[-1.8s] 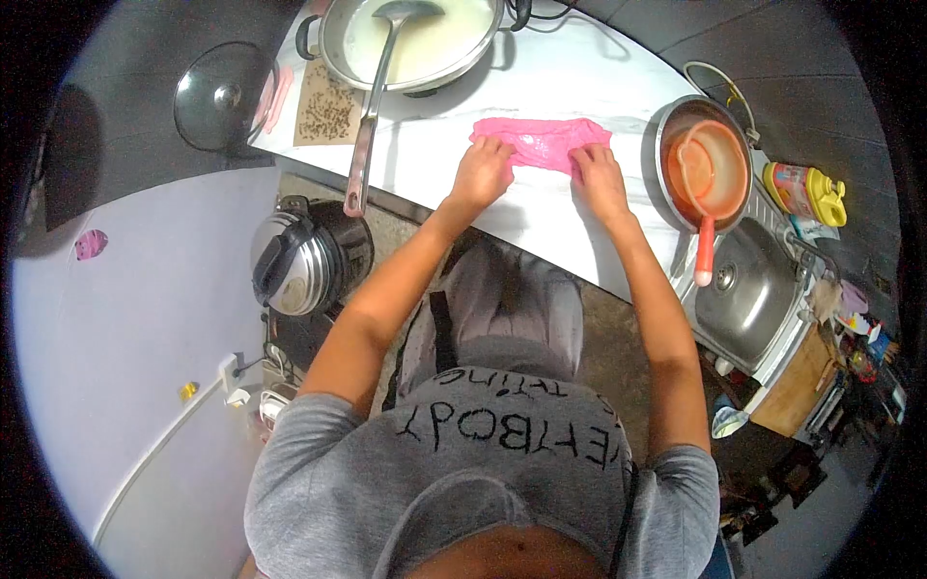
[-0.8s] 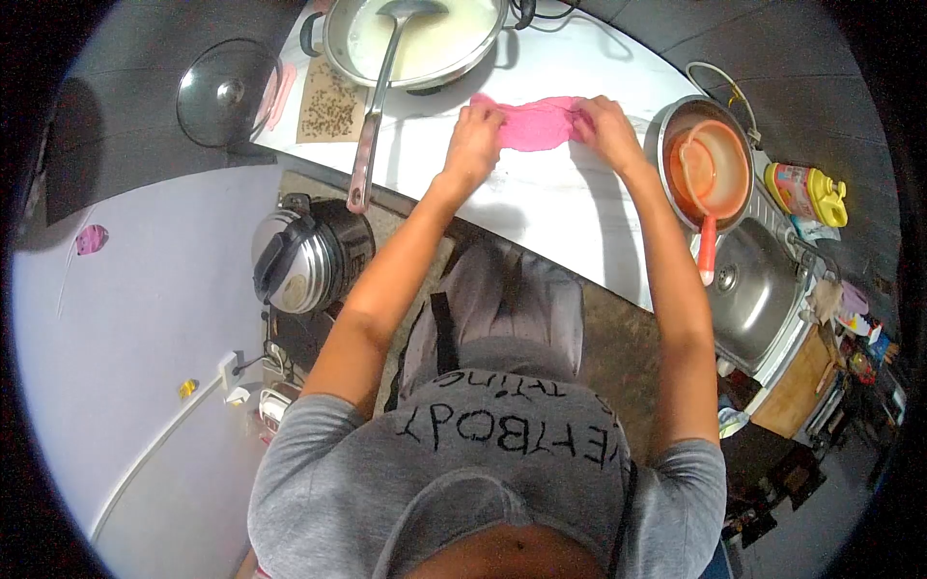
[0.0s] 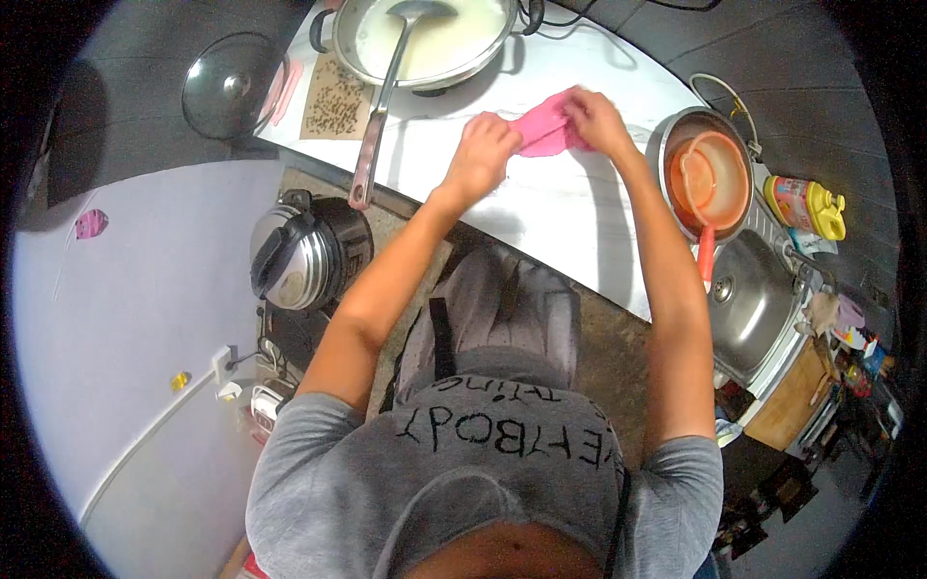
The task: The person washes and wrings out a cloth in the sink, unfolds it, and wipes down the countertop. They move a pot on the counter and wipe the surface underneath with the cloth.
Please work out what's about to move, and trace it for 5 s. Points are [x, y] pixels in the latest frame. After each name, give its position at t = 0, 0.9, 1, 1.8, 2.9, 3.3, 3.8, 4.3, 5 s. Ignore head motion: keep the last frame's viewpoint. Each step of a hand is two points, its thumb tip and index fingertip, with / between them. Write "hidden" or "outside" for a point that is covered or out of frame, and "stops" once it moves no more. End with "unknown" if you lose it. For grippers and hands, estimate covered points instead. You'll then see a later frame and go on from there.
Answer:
pink cloth: [549, 126] [541, 150] [540, 144] [524, 125] [539, 163] [575, 247] [748, 353] [753, 342] [732, 304]
left hand: [511, 147]/[512, 140] [486, 141]/[482, 123] [479, 135]/[478, 119] [478, 179]/[489, 165] [514, 174]/[508, 160] [552, 193]/[562, 202] [771, 353]/[765, 357] [763, 340]/[766, 343] [739, 318]/[735, 310]
right hand: [570, 113]/[567, 104] [596, 122]/[587, 107] [605, 112]/[594, 98] [576, 156]/[567, 142] [569, 183]/[572, 164] [617, 297]/[617, 270] [763, 350]/[761, 327] [768, 320]/[768, 306] [742, 281]/[733, 286]

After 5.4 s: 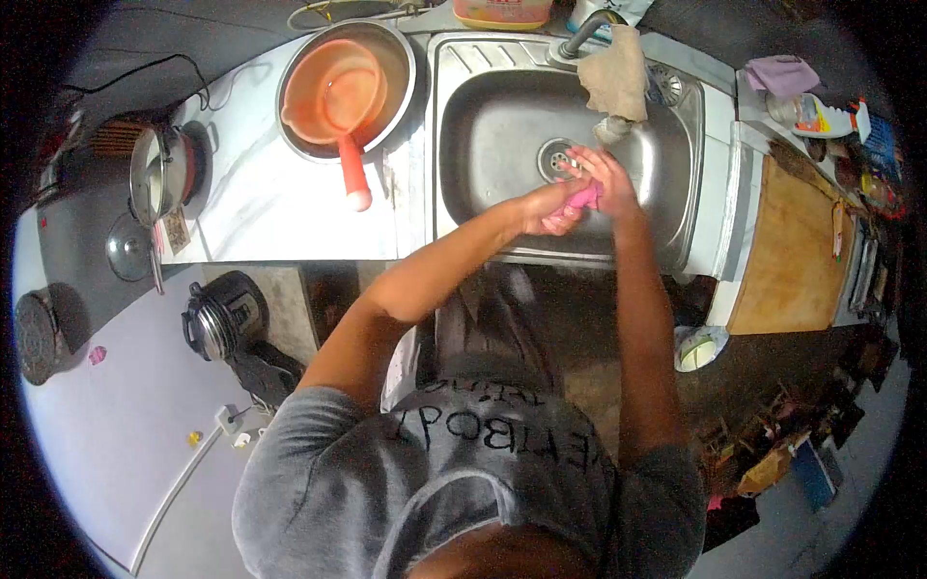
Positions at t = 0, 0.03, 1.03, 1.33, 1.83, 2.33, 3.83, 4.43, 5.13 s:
pink cloth: [578, 200] [580, 201] [570, 184] [572, 184] [553, 171] [531, 176] [202, 211] [190, 229] [210, 228]
left hand: [584, 182]/[587, 201] [585, 179]/[595, 201] [575, 213]/[564, 206] [557, 196]/[552, 187] [562, 180]/[546, 184] [544, 191]/[526, 187] [195, 230]/[200, 216] [177, 248]/[176, 223] [189, 225]/[193, 225]
right hand: [603, 146]/[574, 143] [607, 149]/[573, 142] [565, 143]/[559, 144] [576, 152]/[571, 151] [583, 131]/[591, 130] [548, 164]/[542, 161] [196, 174]/[196, 176] [201, 212]/[209, 212] [218, 217]/[230, 211]

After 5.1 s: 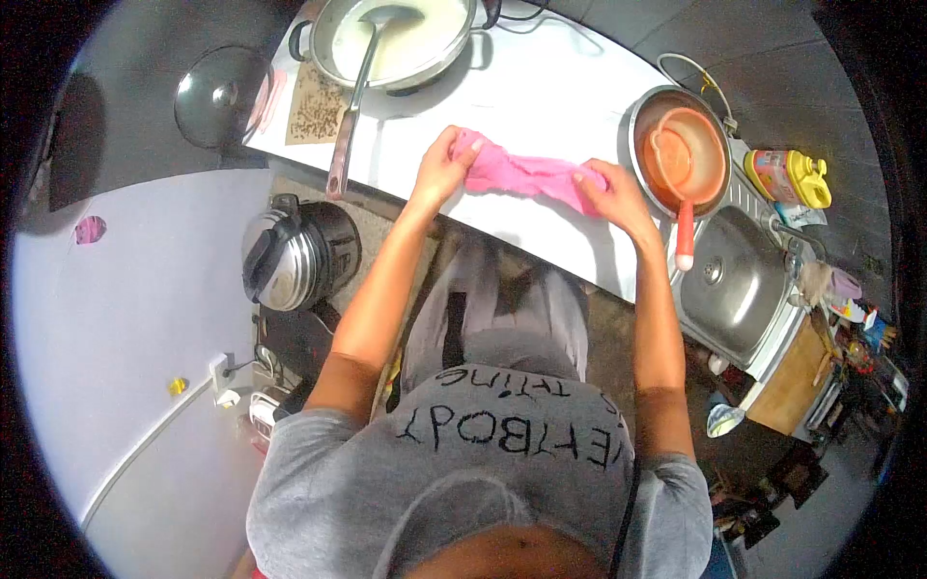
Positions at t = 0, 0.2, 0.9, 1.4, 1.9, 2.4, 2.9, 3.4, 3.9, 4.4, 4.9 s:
pink cloth: [529, 174] [534, 83] [529, 52] [514, 166] [528, 181] [509, 102] [575, 189] [651, 263] [738, 305] [751, 293] [746, 275]
left hand: [480, 139]/[475, 143] [479, 109]/[475, 92] [515, 77]/[520, 53] [492, 195]/[509, 167] [501, 178]/[511, 157] [500, 145]/[496, 118] [562, 212]/[573, 200] [644, 272]/[644, 268] [746, 291]/[746, 297] [758, 297]/[759, 284] [734, 284]/[735, 272]
right hand: [575, 179]/[581, 181] [595, 119]/[595, 102] [545, 75]/[534, 51] [551, 198]/[528, 167] [569, 181]/[565, 157] [506, 120]/[507, 95] [584, 208]/[585, 192] [663, 272]/[662, 261] [751, 274]/[755, 268] [757, 283]/[755, 280] [763, 268]/[757, 259]

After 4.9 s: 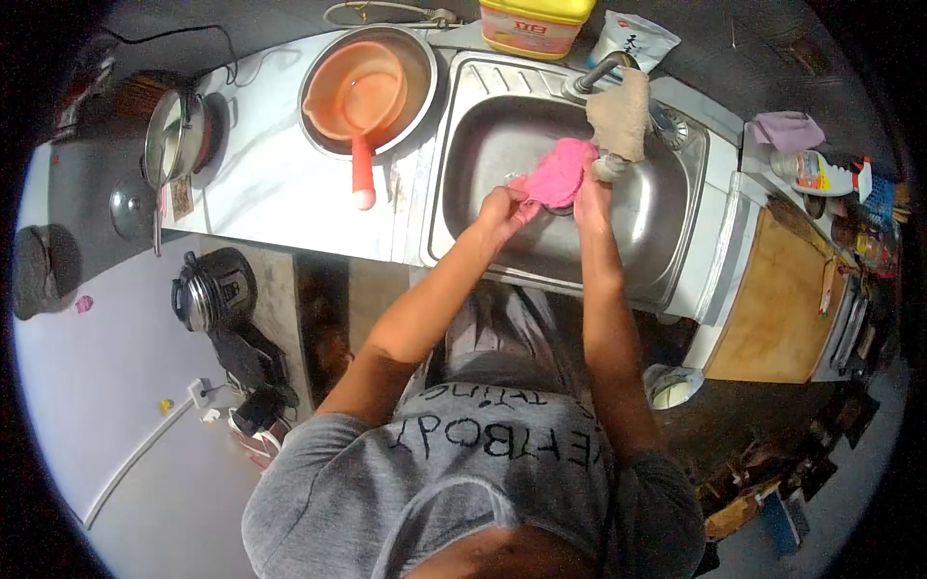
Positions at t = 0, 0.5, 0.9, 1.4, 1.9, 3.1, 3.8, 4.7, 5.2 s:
pink cloth: [558, 174] [559, 173] [586, 165] [563, 165] [581, 165] [566, 185] [559, 178] [567, 198] [566, 190]
left hand: [528, 193]/[533, 177] [550, 193]/[561, 184] [583, 152]/[597, 155] [557, 161]/[570, 160] [589, 158]/[596, 155] [553, 202]/[559, 205] [549, 178]/[557, 182] [575, 158]/[589, 163] [562, 154]/[572, 156]
right hand: [586, 152]/[584, 146] [588, 145]/[591, 139] [618, 156]/[623, 143] [585, 148]/[585, 139] [615, 166]/[617, 157] [588, 163]/[601, 151] [575, 166]/[578, 161] [564, 163]/[575, 157] [559, 184]/[561, 188]

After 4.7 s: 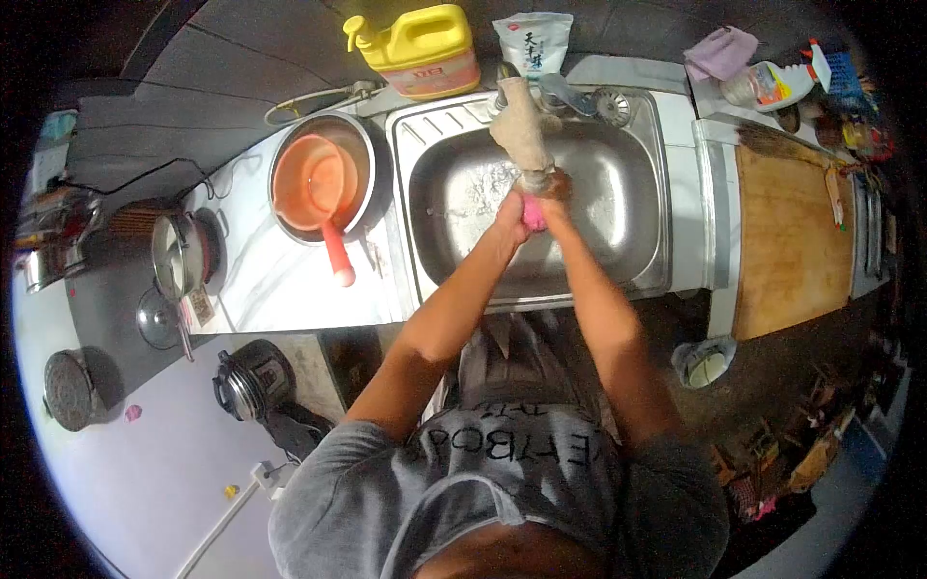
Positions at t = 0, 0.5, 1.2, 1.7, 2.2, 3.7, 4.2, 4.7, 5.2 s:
pink cloth: [533, 214] [523, 209] [550, 204] [546, 194] [566, 194] [500, 187] [510, 193] [483, 214] [505, 192]
left hand: [524, 175]/[540, 173] [515, 174]/[525, 172] [543, 194]/[547, 178] [511, 191]/[522, 179] [536, 193]/[543, 186] [498, 170]/[520, 173] [516, 173]/[537, 172] [506, 177]/[519, 180] [513, 168]/[541, 169]
right hand: [520, 181]/[530, 171] [503, 210]/[510, 211] [552, 184]/[548, 173] [584, 167]/[571, 161] [595, 174]/[586, 167] [485, 184]/[495, 188] [503, 190]/[521, 175] [465, 210]/[484, 215] [507, 187]/[521, 180]

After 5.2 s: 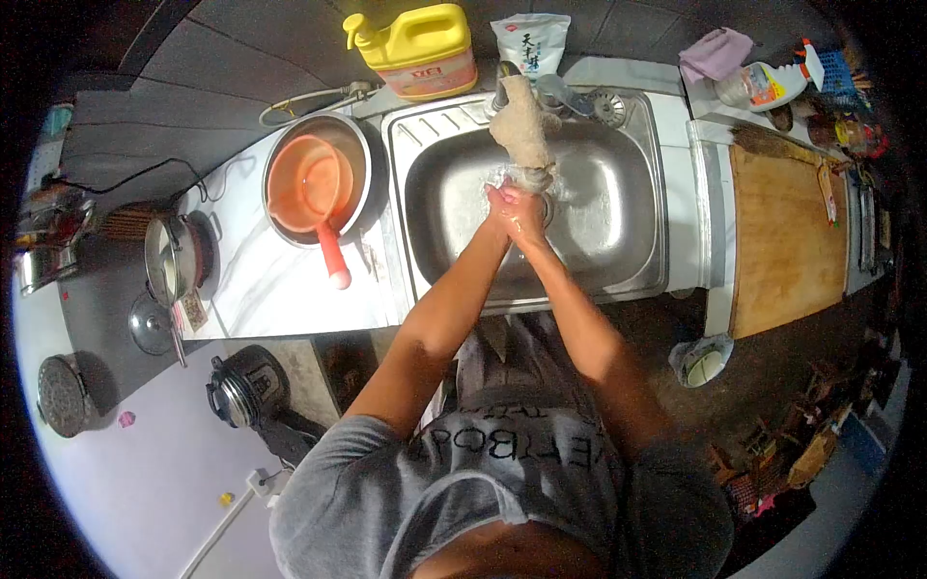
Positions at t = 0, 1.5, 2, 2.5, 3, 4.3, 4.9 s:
pink cloth: [501, 194] [531, 205] [522, 201] [504, 190] [516, 198] [524, 203] [503, 198]
left hand: [509, 169]/[537, 171] [518, 208]/[521, 185] [512, 189]/[519, 172] [489, 179]/[504, 182] [507, 170]/[531, 170] [525, 192]/[535, 182] [492, 194]/[509, 194]
right hand: [503, 188]/[517, 182] [552, 177]/[546, 163] [539, 171]/[534, 160] [496, 187]/[501, 186] [494, 173]/[497, 184] [536, 185]/[548, 176] [481, 199]/[488, 202]

